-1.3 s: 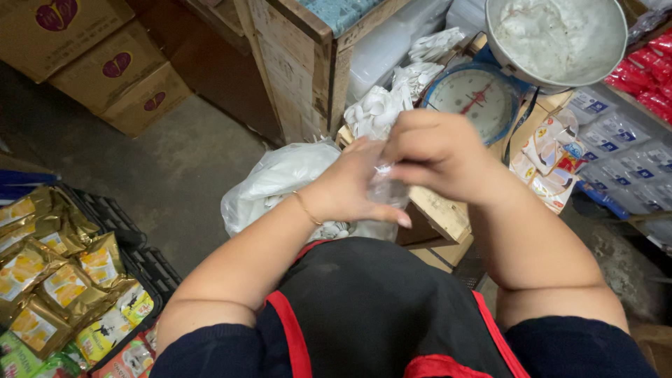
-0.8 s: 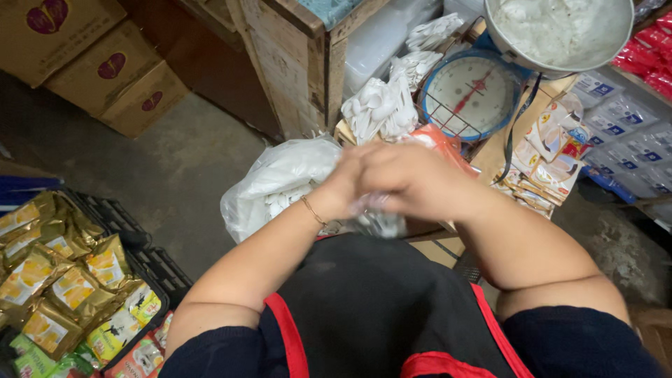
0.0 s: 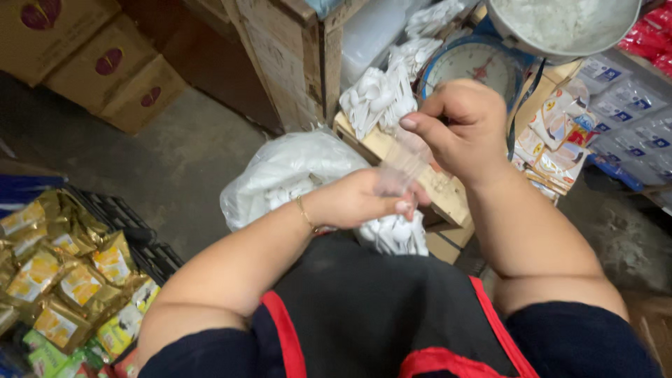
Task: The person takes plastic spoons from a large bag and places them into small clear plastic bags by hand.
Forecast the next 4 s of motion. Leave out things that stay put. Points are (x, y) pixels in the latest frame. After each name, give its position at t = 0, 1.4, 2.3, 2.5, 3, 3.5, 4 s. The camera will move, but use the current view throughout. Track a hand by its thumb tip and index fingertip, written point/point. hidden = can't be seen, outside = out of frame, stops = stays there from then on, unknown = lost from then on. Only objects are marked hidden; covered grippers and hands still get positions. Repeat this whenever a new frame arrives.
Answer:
small clear bag filled with white spoons: (395, 215) (366, 168) (363, 176) (363, 172) (362, 179) (374, 170) (358, 102)
left hand: (406, 207)/(419, 206) (374, 108)/(374, 104) (349, 123)/(353, 122) (352, 121)/(353, 118) (344, 121)/(357, 118) (370, 151)/(375, 154) (341, 151)/(327, 119)
right hand: (403, 120)/(423, 124) (394, 106)/(391, 101) (357, 126)/(369, 108) (359, 122)/(375, 107) (353, 136)/(354, 119) (376, 118)/(379, 115) (380, 126)/(361, 77)

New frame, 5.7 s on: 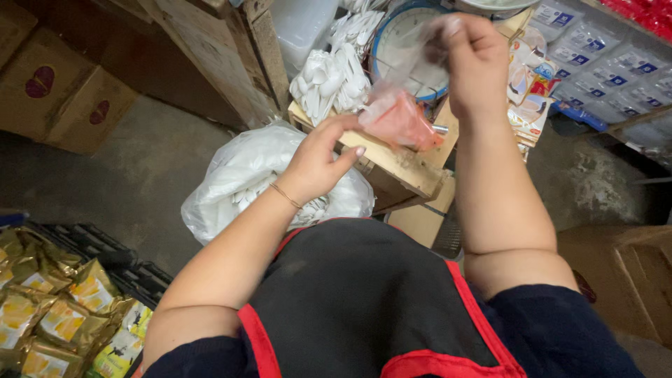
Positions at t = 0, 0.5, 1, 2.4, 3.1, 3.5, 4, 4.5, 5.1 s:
small clear plastic bag: (407, 71) (420, 109) (336, 149) (315, 192) (340, 230) (342, 231) (338, 220) (301, 148) (330, 184)
left hand: (362, 150)/(361, 124) (298, 161)/(302, 155) (262, 149)/(263, 155) (320, 221)/(317, 214) (309, 195)/(310, 192) (315, 202)/(314, 199) (311, 190)/(312, 186) (278, 163)/(269, 160) (322, 209)/(317, 180)
right hand: (452, 22)/(439, 27) (470, 65)/(464, 72) (406, 113)/(416, 90) (330, 222)/(334, 211) (327, 191)/(320, 193) (325, 200)/(324, 199) (325, 193)/(324, 184) (331, 181)/(336, 162) (335, 160)/(339, 133)

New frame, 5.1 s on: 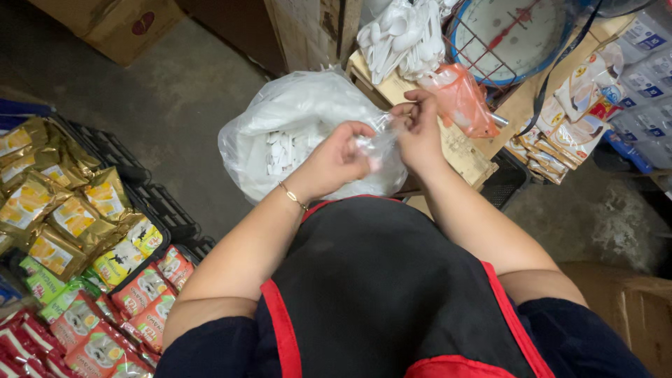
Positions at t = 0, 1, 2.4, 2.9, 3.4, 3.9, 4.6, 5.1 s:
small clear plastic bag: (380, 147) (345, 133) (221, 79) (218, 80) (219, 85) (224, 85) (225, 81) (290, 105)
bunch of white plastic spoons: hidden hidden hidden hidden hidden hidden (299, 146) (327, 135)
left hand: (367, 170)/(369, 139) (319, 133)/(337, 126) (220, 135)/(204, 85) (211, 133)/(204, 89) (210, 136)/(200, 90) (212, 137)/(208, 95) (235, 132)/(209, 86) (280, 145)/(279, 107)
right hand: (390, 125)/(402, 97) (375, 141)/(357, 127) (282, 128)/(285, 119) (275, 125)/(277, 117) (301, 141)/(302, 134) (308, 151)/(296, 133) (301, 169)/(303, 141) (309, 144)/(319, 129)

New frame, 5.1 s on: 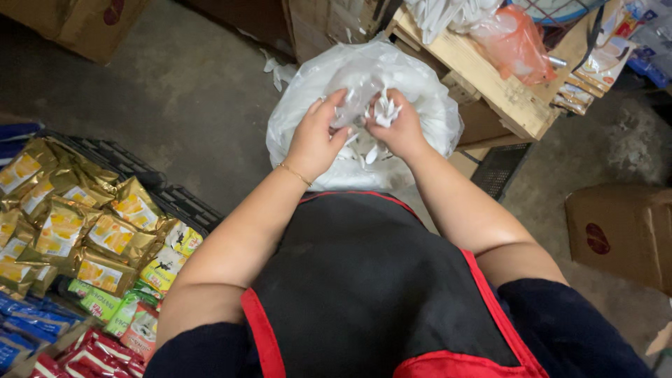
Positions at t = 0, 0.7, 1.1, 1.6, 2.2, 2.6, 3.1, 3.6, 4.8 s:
small clear plastic bag: (355, 86) (335, 60) (335, 101) (358, 90) (371, 21) (416, 114) (417, 125) (442, 150) (389, 65)
bunch of white plastic spoons: (384, 111) (370, 150) (420, 107) (398, 127) (374, 159) (375, 194) (374, 191) (378, 208) (374, 178)
left hand: (347, 132)/(344, 91) (356, 110)/(351, 83) (348, 149)/(344, 117) (375, 145)/(369, 116) (363, 55)/(379, 33) (398, 161)/(398, 117) (382, 160)/(397, 131) (397, 191)/(411, 158) (379, 155)/(376, 107)
right hand: (366, 124)/(375, 106) (365, 134)/(357, 125) (422, 88)/(422, 79) (405, 110)/(397, 101) (367, 152)/(345, 128) (368, 197)/(352, 177) (371, 194)/(350, 177) (374, 199)/(368, 169) (361, 188)/(353, 173)

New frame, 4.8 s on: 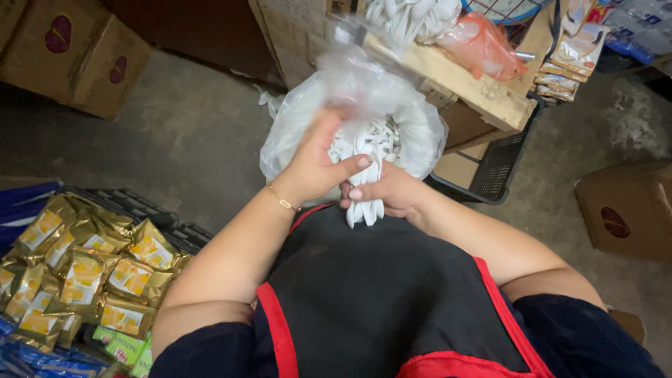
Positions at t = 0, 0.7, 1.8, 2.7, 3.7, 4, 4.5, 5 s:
small clear plastic bag: (362, 76) (365, 106) (380, 136) hidden hidden hidden hidden hidden
bunch of white plastic spoons: (365, 184) (365, 167) (377, 149) hidden hidden hidden hidden hidden
left hand: (365, 161)/(356, 116) (335, 123)/(338, 112) (372, 137)/(381, 123) (352, 126)/(348, 116) (357, 163)/(340, 115) (343, 167)/(342, 132) (357, 156)/(352, 145) (377, 142)/(372, 120)
right hand: (355, 195)/(347, 181) (362, 201)/(357, 189) (359, 172)/(388, 100) outside (567, 46)/(600, 9) (559, 54)/(585, 19) (538, 63)/(551, 35) (426, 149)/(412, 77)

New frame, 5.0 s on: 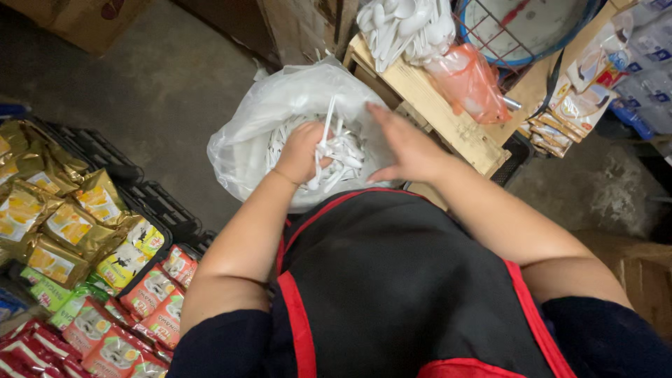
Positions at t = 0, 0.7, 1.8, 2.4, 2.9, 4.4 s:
bunch of white plastic spoons: (323, 147) (381, 107) (331, 142) (341, 159) (343, 160) (377, 182)
left hand: (332, 161)/(330, 138) (347, 144)/(345, 125) (334, 125)/(341, 120) (344, 134)/(359, 144) (351, 156)/(366, 149) (388, 204)/(392, 189)
right hand: (373, 182)/(371, 107) (383, 69)/(382, 77) (333, 155)/(333, 113) (347, 115)/(334, 86) (367, 125)/(369, 118) (359, 173)/(356, 155)

